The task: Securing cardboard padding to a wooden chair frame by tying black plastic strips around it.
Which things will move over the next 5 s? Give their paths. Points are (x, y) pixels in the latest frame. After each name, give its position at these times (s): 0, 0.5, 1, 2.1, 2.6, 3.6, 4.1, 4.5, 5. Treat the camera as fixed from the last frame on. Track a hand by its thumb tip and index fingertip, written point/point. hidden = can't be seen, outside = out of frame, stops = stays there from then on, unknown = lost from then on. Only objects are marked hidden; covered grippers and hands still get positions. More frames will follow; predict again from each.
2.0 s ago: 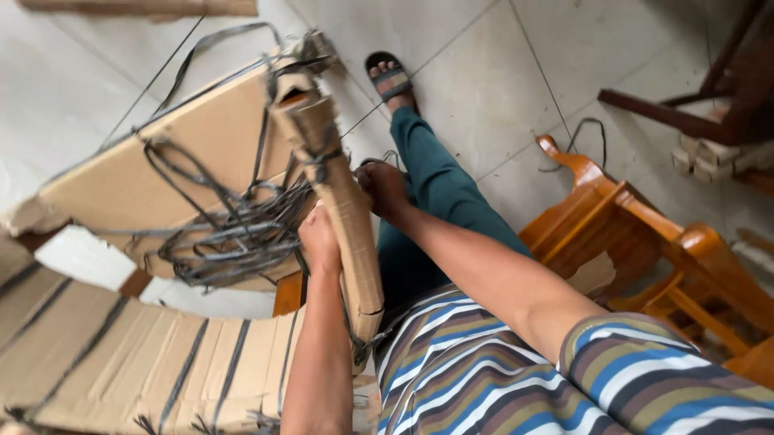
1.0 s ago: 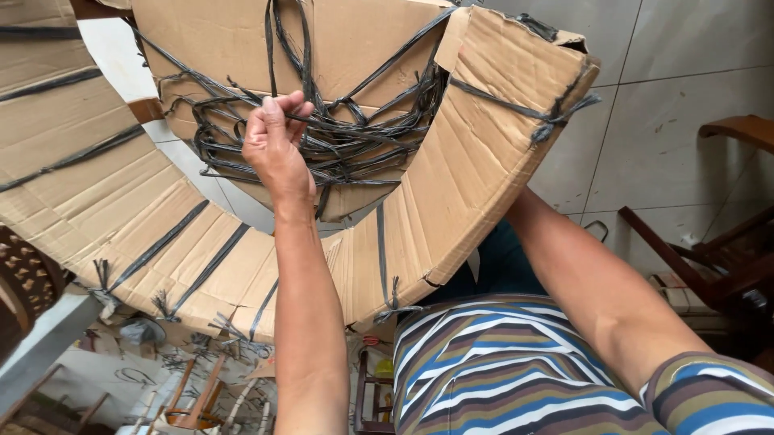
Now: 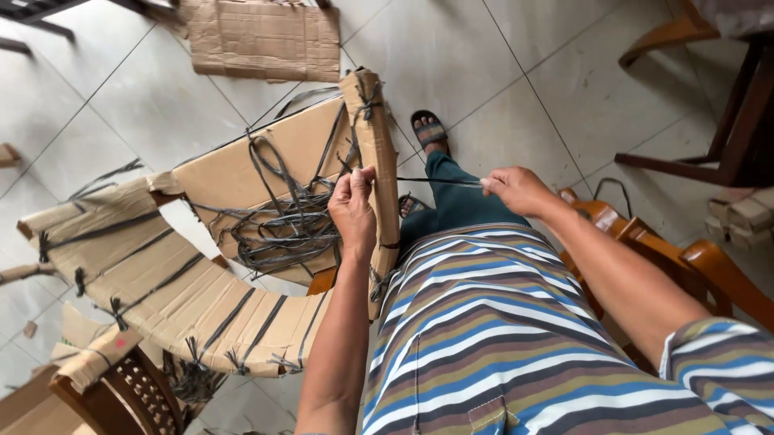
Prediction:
black plastic strip: (429, 181) (370, 180) (377, 186) (386, 183) (374, 181) (365, 182) (377, 194) (382, 187) (402, 187)
left hand: (356, 169)/(369, 168) (372, 181)/(375, 179) (386, 183)/(388, 196) (377, 182)/(379, 182) (376, 182)/(378, 187) (365, 165)/(370, 175) (388, 205)/(377, 193) (370, 196)/(367, 201) (377, 183)/(388, 187)
right hand: (483, 185)/(483, 196) (373, 187)/(386, 188) (359, 173)/(369, 174) (394, 166)/(403, 175) (383, 192)/(370, 172) (375, 193)/(379, 193) (379, 188)/(378, 188) (393, 177)/(394, 180) (435, 184)/(435, 193)

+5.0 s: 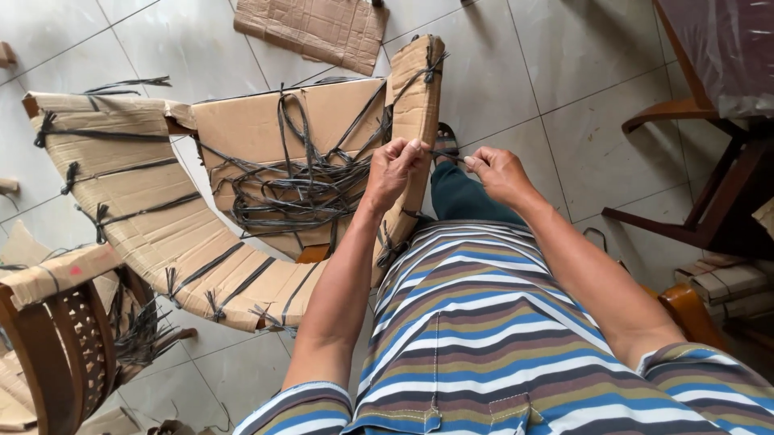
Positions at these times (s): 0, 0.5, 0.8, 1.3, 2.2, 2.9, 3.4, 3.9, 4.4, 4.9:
black plastic strip: (440, 153) (427, 141) (417, 140) (421, 142) (419, 141) (414, 137) (413, 133) (414, 136) (420, 135) (419, 149)
left hand: (420, 142)/(429, 149) (429, 148)/(430, 144) (429, 149)/(427, 148) (431, 150)/(427, 149) (428, 153)/(424, 154) (417, 136)/(409, 131) (421, 147)/(398, 123) (421, 154)/(399, 123) (419, 151)/(406, 121) (417, 152)/(419, 146)
right hand: (471, 159)/(468, 169) (426, 131)/(429, 145) (431, 130)/(416, 124) (423, 132)/(430, 141) (431, 142)/(424, 142) (422, 140)/(422, 143) (422, 135)/(428, 138) (420, 149)/(420, 143) (424, 144)/(425, 144) (424, 144)/(426, 150)

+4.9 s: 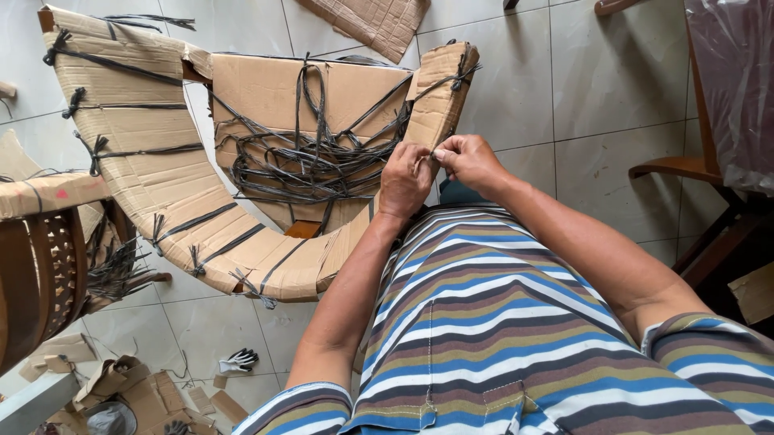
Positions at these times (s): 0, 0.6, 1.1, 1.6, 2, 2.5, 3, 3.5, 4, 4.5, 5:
long black plastic strip: hidden hidden hidden hidden hidden hidden hidden hidden (309, 132) (322, 137) (280, 202)
left hand: (426, 157)/(430, 152) (433, 156)/(429, 159) (421, 164)/(419, 169) (416, 187)/(408, 180) (416, 211)/(396, 197) (351, 228)/(346, 232) (344, 226)/(344, 234) (338, 227)/(332, 232) (338, 229)/(329, 231) (336, 230)/(329, 231) (338, 237)/(325, 244)
right hand: (435, 151)/(435, 156) (432, 152)/(434, 152) (444, 142)/(448, 154) (492, 134)/(488, 137) (455, 134)/(457, 137) (454, 127)/(461, 133) (439, 103)/(452, 110) (353, 145)/(356, 144) (317, 156)/(306, 156) (319, 168)/(318, 164) (303, 242)/(291, 247)

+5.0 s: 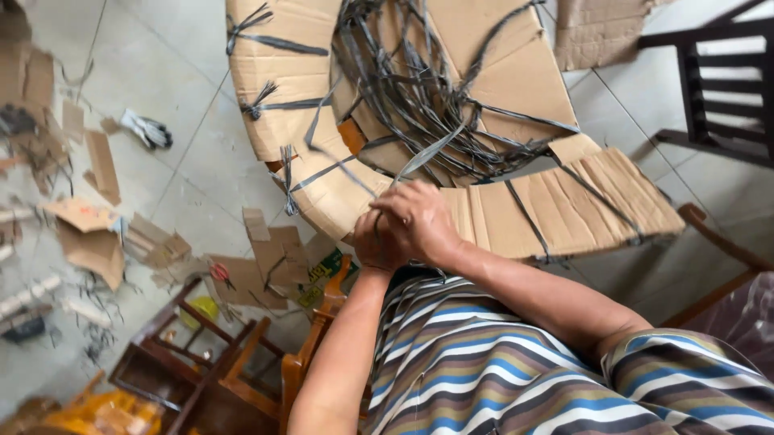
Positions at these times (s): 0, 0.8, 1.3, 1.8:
long black plastic strip: (411, 166) (396, 273) (395, 255) (413, 296)
left hand: (403, 220)/(385, 210) (362, 234)/(389, 243) (314, 201)/(339, 210) (404, 275)/(420, 284)
right hand: (387, 215)/(374, 208) (418, 298)/(420, 277) (477, 305)/(475, 292) (401, 318)/(420, 273)

